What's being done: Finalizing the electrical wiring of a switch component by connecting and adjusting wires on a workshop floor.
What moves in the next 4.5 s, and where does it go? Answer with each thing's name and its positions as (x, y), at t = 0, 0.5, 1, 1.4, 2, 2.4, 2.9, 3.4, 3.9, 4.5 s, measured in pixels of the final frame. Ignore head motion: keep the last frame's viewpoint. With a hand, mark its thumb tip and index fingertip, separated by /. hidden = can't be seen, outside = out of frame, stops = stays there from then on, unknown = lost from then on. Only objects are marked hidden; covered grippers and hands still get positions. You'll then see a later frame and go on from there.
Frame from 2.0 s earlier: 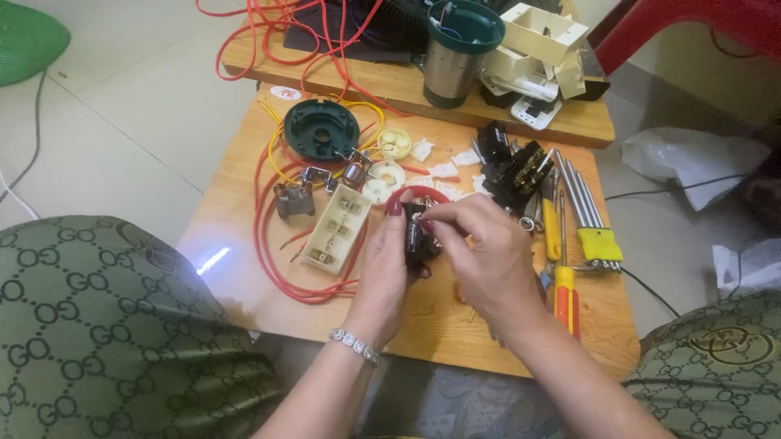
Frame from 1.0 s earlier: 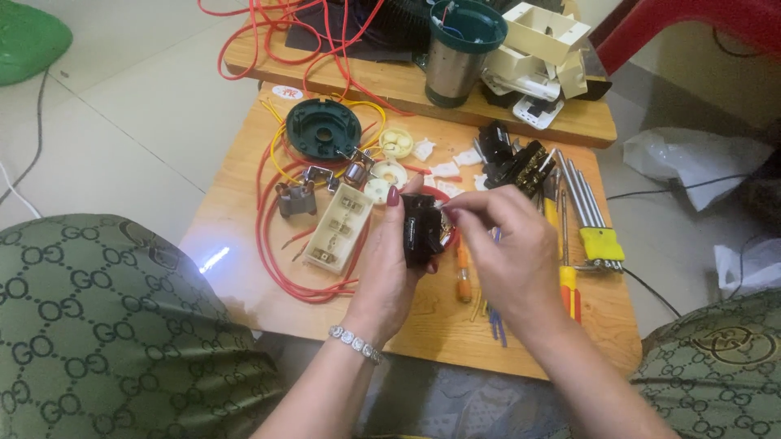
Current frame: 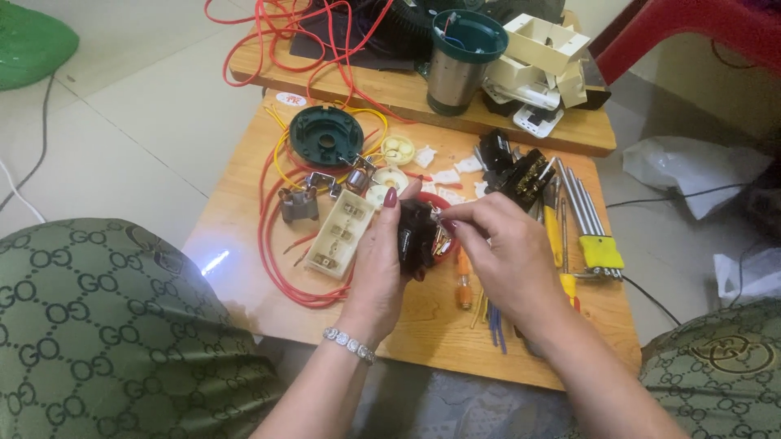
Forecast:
small white tissue wad: (436, 216) (433, 218) (437, 209) (454, 212) (439, 210) (429, 210) (466, 208) (429, 228) stops
left hand: (391, 193)/(418, 180) (389, 189)/(418, 178) (393, 194)/(421, 185) (408, 199)/(434, 191) (404, 199)/(437, 191) (402, 207)/(441, 192) (393, 195)/(433, 190) (390, 190)/(425, 187) (391, 192)/(425, 189) (391, 197)/(424, 189)
right hand: (457, 226)/(440, 216) (449, 221)/(431, 210) (453, 217)/(442, 203) (462, 202)/(449, 195) (455, 216)/(447, 209) (439, 220)/(433, 207) (471, 203)/(467, 188) (444, 236)/(434, 221) stops

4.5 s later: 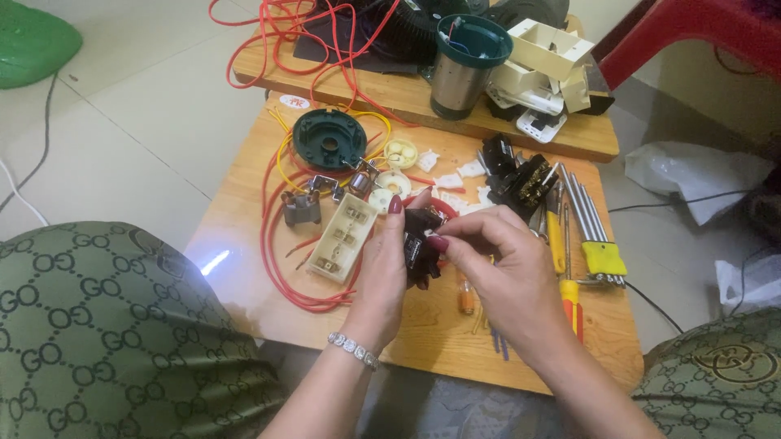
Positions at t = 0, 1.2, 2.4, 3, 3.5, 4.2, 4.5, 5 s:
black plastic switch component: (421, 246) (424, 249) (415, 243) (418, 245) (420, 251) (424, 248) (427, 242) (441, 244)
small white tissue wad: (430, 234) (433, 228) (451, 225) (438, 237) (440, 240) (436, 231) (442, 239) hidden
left hand: (395, 203)/(427, 195) (395, 197)/(433, 193) (381, 193)/(425, 183) (388, 197)/(427, 193) (392, 199)/(433, 194) (397, 197)/(434, 192) (410, 208)/(432, 185) (439, 241)/(450, 207)
right hand: (443, 245)/(438, 232) (446, 237)/(438, 227) (461, 237)/(460, 227) (453, 247)/(441, 227) (453, 253)/(442, 236) (457, 246)/(444, 232) (455, 249)/(446, 235) (469, 249)/(449, 252)

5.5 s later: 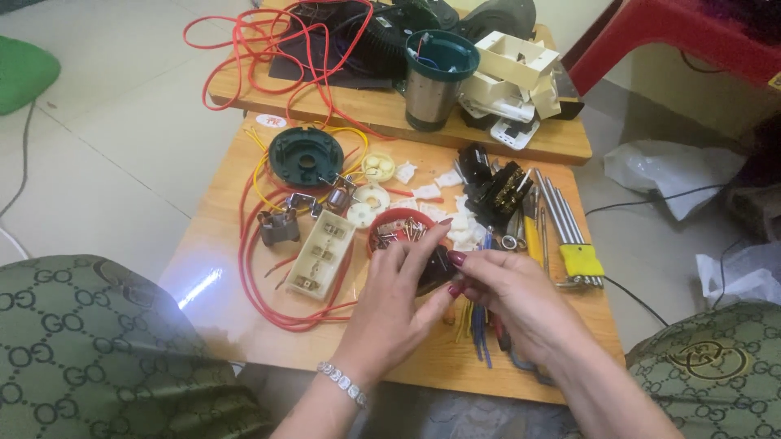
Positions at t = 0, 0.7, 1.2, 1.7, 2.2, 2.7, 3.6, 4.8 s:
black plastic switch component: (436, 267) (429, 269) (425, 267) (425, 264) (425, 265) (426, 265) (427, 264) (422, 245)
small white tissue wad: hidden (442, 260) (441, 257) (440, 253) (439, 254) (440, 252) (443, 251) (435, 239)
left hand: (452, 292)/(445, 225) (438, 292)/(438, 237) (447, 291)/(440, 231) (447, 288)/(437, 226) (449, 290)/(436, 225) (450, 290)/(438, 226) (450, 290)/(440, 225) (455, 273)/(431, 223)
right hand: (466, 261)/(449, 267) (455, 266)/(446, 271) (456, 265)/(448, 266) (459, 262)/(449, 259) (457, 262)/(447, 260) (457, 261)/(450, 262) (459, 257)/(453, 263) (456, 254)/(448, 236)

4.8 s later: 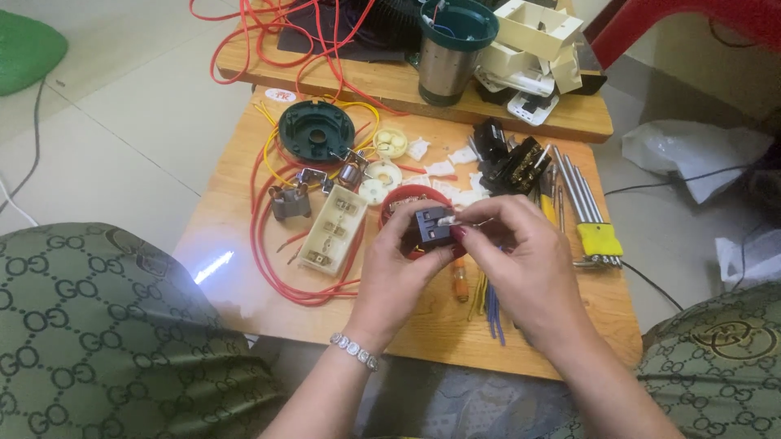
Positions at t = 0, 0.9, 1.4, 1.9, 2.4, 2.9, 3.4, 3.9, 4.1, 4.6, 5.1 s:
black plastic switch component: (433, 228) (427, 234) (426, 224) (424, 226) (427, 225) (436, 227) (446, 236) (451, 241) (449, 239) (446, 237) (436, 226)
small white tissue wad: (448, 221) (439, 230) (448, 218) (443, 226) (446, 214) (448, 219) (456, 230) (460, 234) (461, 233) (471, 228) (461, 212)
left hand: (467, 257)/(443, 205) (450, 265)/(437, 216) (462, 252)/(439, 205) (462, 251)/(438, 203) (464, 251)/(439, 201) (469, 256)/(444, 208) (465, 276)/(451, 217) (469, 279)/(454, 224) (473, 277)/(456, 221) (458, 271)/(448, 218) (464, 253)/(438, 207)
right hand: (468, 236)/(460, 218) (464, 249)/(446, 231) (466, 230)/(449, 212) (464, 231)/(445, 215) (465, 235)/(453, 208) (470, 227)/(456, 212) (475, 232)/(467, 217) (475, 234)/(462, 224) (479, 231)/(462, 220) (471, 242)/(459, 220) (473, 229)/(460, 202)

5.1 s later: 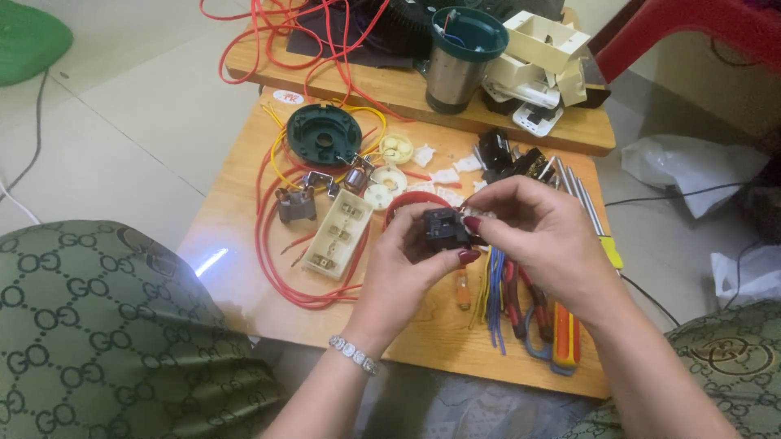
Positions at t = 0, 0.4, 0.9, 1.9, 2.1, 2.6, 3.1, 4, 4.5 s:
black plastic switch component: (445, 229) (441, 221) (444, 217) (441, 213) (441, 215) (451, 220) stops
small white tissue wad: (471, 216) (469, 218) (471, 211) (458, 223) (455, 223) (469, 224) (459, 232) (463, 226) (465, 228)
left hand: (474, 256)/(448, 210) (457, 241)/(438, 179) (454, 241)/(439, 182) (459, 247)/(441, 184) (453, 249)/(439, 187) (462, 252)/(451, 193) stops
right hand: (483, 233)/(471, 206) (483, 219)/(474, 201) (482, 210)/(478, 196) (475, 225)/(468, 217) (473, 235)/(466, 218) (483, 233)/(479, 220) (472, 244)/(466, 226) (478, 239)/(470, 220) (479, 239)/(470, 222)

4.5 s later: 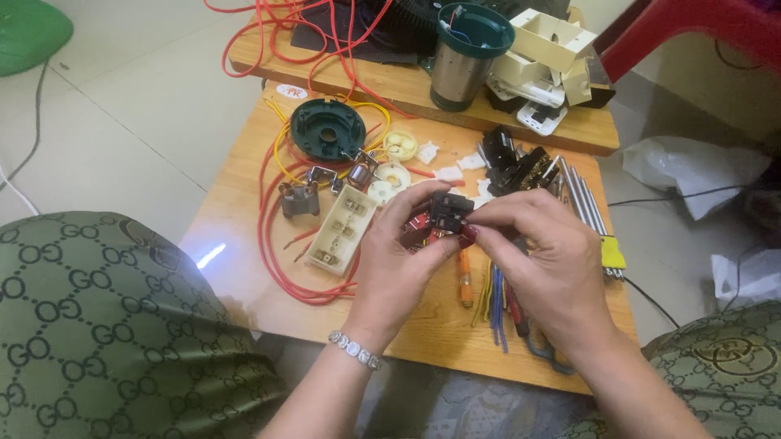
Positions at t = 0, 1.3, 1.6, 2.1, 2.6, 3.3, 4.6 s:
small white tissue wad: (466, 224) (458, 227) (460, 221) (462, 227) (465, 225) (492, 198) (476, 205)
right hand: (481, 236)/(472, 219) (469, 236)/(463, 224) (471, 231)/(469, 216) (475, 237)/(466, 223) (476, 234)/(470, 221) (503, 199)/(502, 194) (490, 210)/(486, 207)

